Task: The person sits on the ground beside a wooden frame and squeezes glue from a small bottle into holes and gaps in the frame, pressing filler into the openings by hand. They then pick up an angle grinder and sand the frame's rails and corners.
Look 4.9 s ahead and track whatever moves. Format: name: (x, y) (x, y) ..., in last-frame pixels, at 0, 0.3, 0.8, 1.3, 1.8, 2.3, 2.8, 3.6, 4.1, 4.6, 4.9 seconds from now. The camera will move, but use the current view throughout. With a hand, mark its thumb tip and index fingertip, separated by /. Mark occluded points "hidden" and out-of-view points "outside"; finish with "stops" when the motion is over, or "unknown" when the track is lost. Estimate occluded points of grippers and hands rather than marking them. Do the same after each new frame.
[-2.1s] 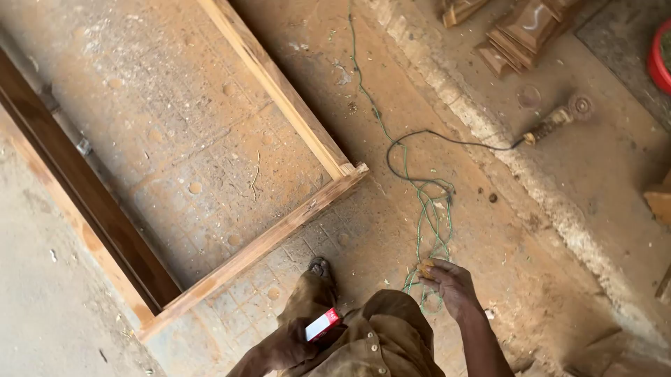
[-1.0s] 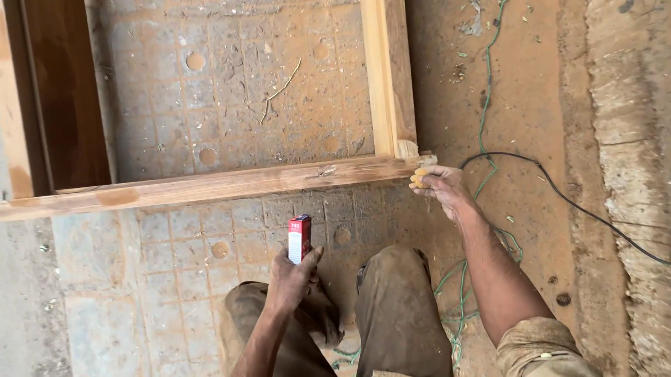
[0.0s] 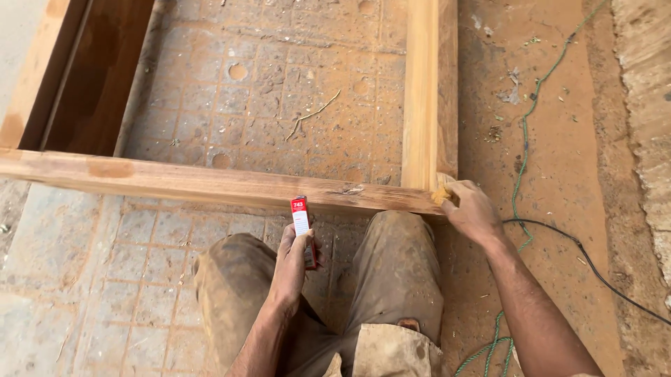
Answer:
red and blue 743 glue box: (303, 228) (324, 224) (331, 230) (327, 266) (330, 274) (332, 268) (335, 250) (353, 241) (342, 243) (346, 255) (312, 223)
left hand: (308, 232)/(313, 233) (334, 239)/(324, 223) (335, 246)/(323, 218) (318, 248)/(327, 264) (323, 255)/(328, 273) (320, 249)/(330, 262) (316, 241)/(318, 248) (347, 256)/(336, 225) (344, 269)/(338, 231) (344, 279)/(339, 241) (306, 244)/(299, 218)
right hand: (443, 201)/(446, 188) (425, 199)/(425, 194) (363, 224)/(354, 212) (364, 252)/(356, 237) (366, 272)/(353, 240) (372, 247)/(375, 244) (367, 243)/(367, 247) (375, 241)/(363, 223) (377, 243)/(374, 222) (370, 252)/(364, 246) (414, 223)/(410, 221)

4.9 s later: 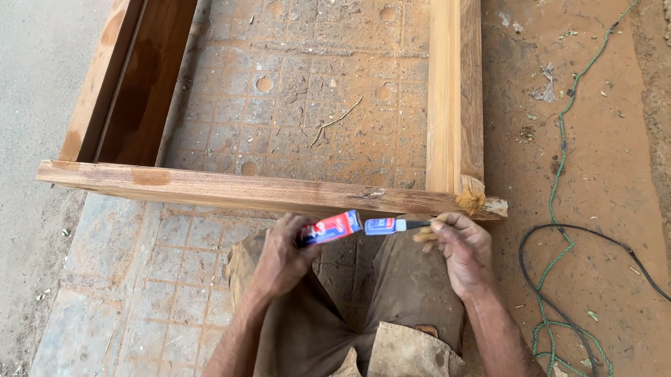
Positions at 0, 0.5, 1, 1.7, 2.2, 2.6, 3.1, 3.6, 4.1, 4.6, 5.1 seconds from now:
red and blue 743 glue box: (329, 228) (279, 180) (277, 186) stops
small glue bottle with blue label: (386, 225) (399, 230) (368, 241) (372, 255) (378, 250) (376, 251) (385, 266) (380, 267) (378, 256) stops
black pointed glue cap: (418, 224) (431, 229) (398, 235) (398, 249) (404, 243) (404, 245) (407, 265) (400, 265) (408, 250) stops
left hand: (324, 250)/(316, 224) (274, 194)/(269, 175) (374, 260)/(358, 215) (373, 268)/(375, 242) (368, 269)/(376, 236) (370, 266)/(378, 235) (368, 272)/(386, 247) (365, 275)/(380, 252) (370, 270)/(379, 243) (376, 267)/(383, 241) (381, 268)/(383, 242)
right hand: (434, 229)/(430, 226) (454, 229)/(449, 225) (417, 232)/(413, 230) (390, 243)/(400, 267) (395, 237)/(398, 263) (393, 238)/(401, 265) (394, 267)/(409, 279) (390, 278)/(407, 280) (392, 257)/(409, 260) (398, 259)/(410, 261) (395, 247)/(411, 271)

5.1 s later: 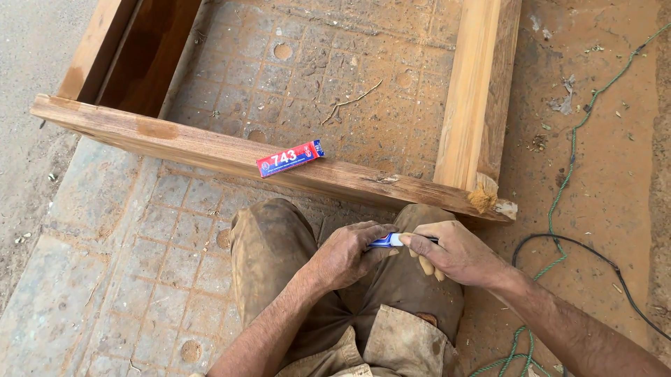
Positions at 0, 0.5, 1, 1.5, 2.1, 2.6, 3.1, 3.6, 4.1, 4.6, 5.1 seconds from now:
small glue bottle with blue label: (386, 241) (389, 233) (397, 210) (397, 218) (395, 222) (384, 222) (356, 221) (352, 222) stops
black pointed glue cap: (421, 239) (431, 222) (433, 200) (430, 208) (432, 206) (479, 170) (501, 162) (494, 163) stops
left hand: (390, 255)/(394, 229) (378, 218)/(394, 219) (398, 225)/(394, 190) (391, 236)/(396, 196) (401, 236)/(396, 203) (392, 237)/(385, 208) (367, 235)/(356, 210) (363, 236)/(351, 213) stops
right hand: (407, 236)/(417, 261) (416, 233)/(417, 232) (414, 193)/(437, 228) (414, 212)/(428, 218) (414, 216)/(422, 210) (470, 172)/(468, 170) (489, 163)/(494, 160) (499, 187)/(500, 189) (480, 205)/(489, 195) (485, 201)/(487, 197) (480, 197)/(481, 194)

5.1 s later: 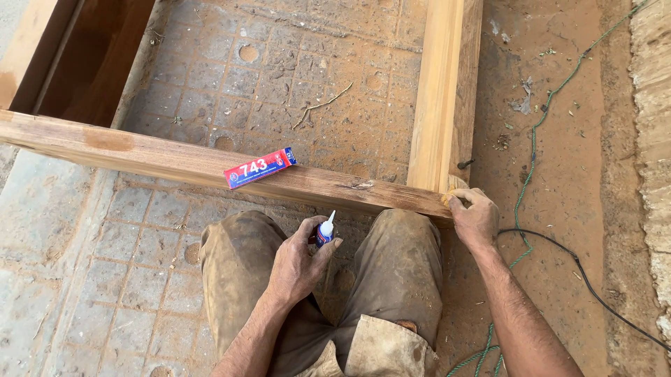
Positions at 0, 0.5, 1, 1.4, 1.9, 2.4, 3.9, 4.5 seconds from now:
small glue bottle with blue label: (325, 231) (320, 231) (320, 232) (320, 228) (322, 227) (323, 226) (325, 220) (324, 217)
left hand: (339, 243)/(324, 218) (333, 243)/(319, 220) (335, 244)/(322, 223) (334, 241)/(321, 219) (337, 240)/(322, 217) (337, 239)/(322, 216) (338, 230)/(325, 210) (337, 226)/(326, 207)
right hand: (452, 197)/(453, 194) (368, 184)/(365, 182) (358, 185)/(358, 182) (370, 190)/(370, 182) (356, 210)/(360, 183) (356, 211)/(362, 186) (347, 216)/(368, 185) (340, 216)/(364, 180)

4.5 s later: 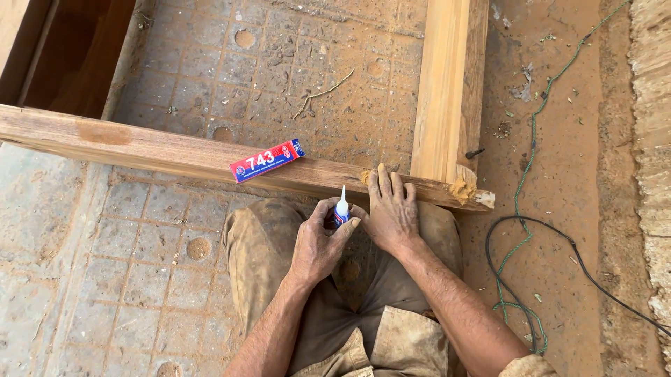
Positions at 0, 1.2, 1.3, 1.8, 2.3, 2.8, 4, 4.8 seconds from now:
small glue bottle with blue label: (342, 212) (337, 210) (337, 210) (333, 207) (379, 198) (434, 176) (420, 173) (416, 171)
left hand: (355, 221)/(343, 201) (353, 220)/(340, 200) (351, 220)/(338, 201) (349, 216)/(334, 198) (388, 213)/(373, 200) (390, 217)/(378, 185) (400, 270)/(387, 260) (398, 268)/(388, 253)
right hand: (353, 209)/(377, 172) (355, 216)/(365, 173) (348, 203)/(377, 164) (349, 226)/(357, 184) (382, 217)/(379, 200) (442, 179)/(435, 174) (417, 172)/(415, 173) (411, 173)/(412, 170)

